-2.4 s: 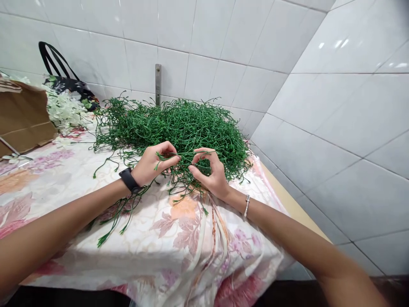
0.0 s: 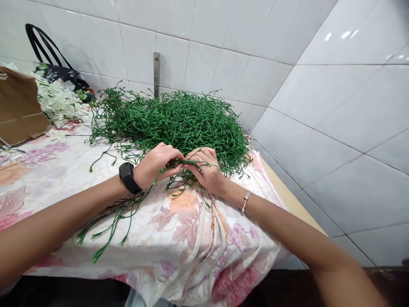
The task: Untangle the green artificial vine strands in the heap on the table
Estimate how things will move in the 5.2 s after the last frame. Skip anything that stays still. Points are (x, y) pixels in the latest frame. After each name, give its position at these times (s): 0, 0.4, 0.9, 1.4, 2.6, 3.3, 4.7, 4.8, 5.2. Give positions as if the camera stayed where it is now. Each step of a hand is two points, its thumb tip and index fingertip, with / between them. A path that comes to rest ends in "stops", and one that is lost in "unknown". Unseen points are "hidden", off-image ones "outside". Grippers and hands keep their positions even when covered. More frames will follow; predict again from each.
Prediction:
green artificial vine sprig: (132, 200) (132, 202) (130, 208) (132, 206) (136, 212) (137, 212) (135, 217) (135, 217) (143, 187)
left hand: (182, 166)/(182, 163) (183, 167)/(182, 166) (183, 168)/(184, 170) (183, 166)/(183, 168) (184, 165)/(178, 174) (184, 165)/(178, 175) (189, 172)/(182, 184) (187, 168)/(182, 179) (171, 136)/(169, 147)
right hand: (186, 166)/(185, 163) (186, 167)/(184, 168) (185, 168)/(188, 172) (186, 166)/(185, 165) (188, 161)/(191, 164) (188, 159)/(189, 161) (191, 150)/(192, 154) (197, 145)/(196, 148) (217, 127)/(214, 134)

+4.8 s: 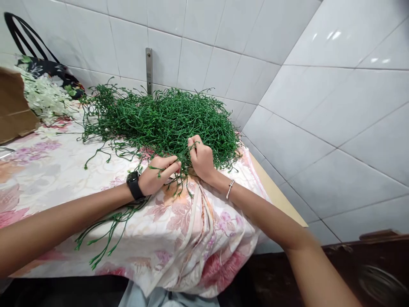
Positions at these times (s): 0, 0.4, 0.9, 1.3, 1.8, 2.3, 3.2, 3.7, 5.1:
green artificial vine sprig: (132, 208) (139, 181) (140, 134) (151, 110) hidden hidden hidden hidden hidden
green artificial vine sprig with buds: hidden hidden hidden hidden hidden hidden hidden (192, 73) (177, 124)
left hand: (180, 162)/(175, 173) (165, 132)/(163, 143) (177, 108)/(174, 90) (177, 83)/(167, 32) (204, 127)/(197, 132) (200, 145)/(197, 148) (155, 158)/(157, 145) (130, 107)/(133, 103) (173, 110)/(168, 106)
right hand: (190, 140)/(189, 144) (209, 124)/(206, 131) (210, 124)/(206, 130) (211, 124)/(207, 128) (208, 128)/(202, 130) (207, 129)/(202, 129) (195, 138)/(185, 119) (207, 36)/(187, 39) (211, 123)/(209, 110)

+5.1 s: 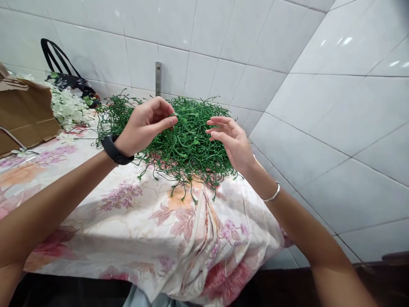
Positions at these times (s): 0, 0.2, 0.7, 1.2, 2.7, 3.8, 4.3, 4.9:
green artificial vine sprig with buds: (182, 132) (182, 135) (188, 125) (189, 127) (177, 127) (161, 123) (176, 133) (164, 127)
left hand: (179, 120)/(175, 116) (186, 120)/(183, 118) (181, 119)/(184, 110) (195, 119)/(198, 115) (202, 111)/(193, 116) (187, 107)/(183, 112) (201, 112)/(195, 120) (182, 88)/(195, 95)
right hand: (215, 132)/(213, 119) (202, 141)/(196, 125) (215, 119)/(208, 117) (214, 110)/(207, 103) (205, 110)/(201, 108) (221, 120)/(213, 111) (194, 125)/(199, 130) (203, 104)/(194, 113)

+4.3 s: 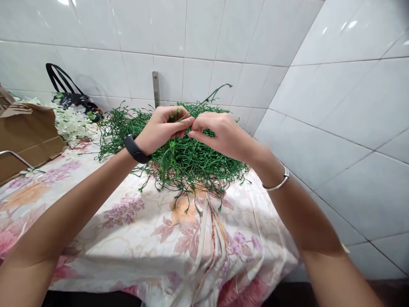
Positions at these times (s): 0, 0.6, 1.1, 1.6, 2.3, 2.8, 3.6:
green artificial vine sprig with buds: (171, 143) (158, 139) (154, 147) (90, 95) (152, 136) (164, 137) (176, 128)
left hand: (195, 120)/(191, 128) (173, 97)/(186, 104) (170, 114)/(170, 111) (101, 39)/(98, 46) (170, 107)/(175, 101) (181, 125)/(187, 107) (164, 72)/(183, 99)
right hand: (189, 134)/(196, 138) (195, 113)/(187, 122) (185, 130)/(183, 141) (170, 164)/(173, 172) (197, 134)/(200, 129) (199, 132)/(202, 128) (209, 120)/(210, 125)

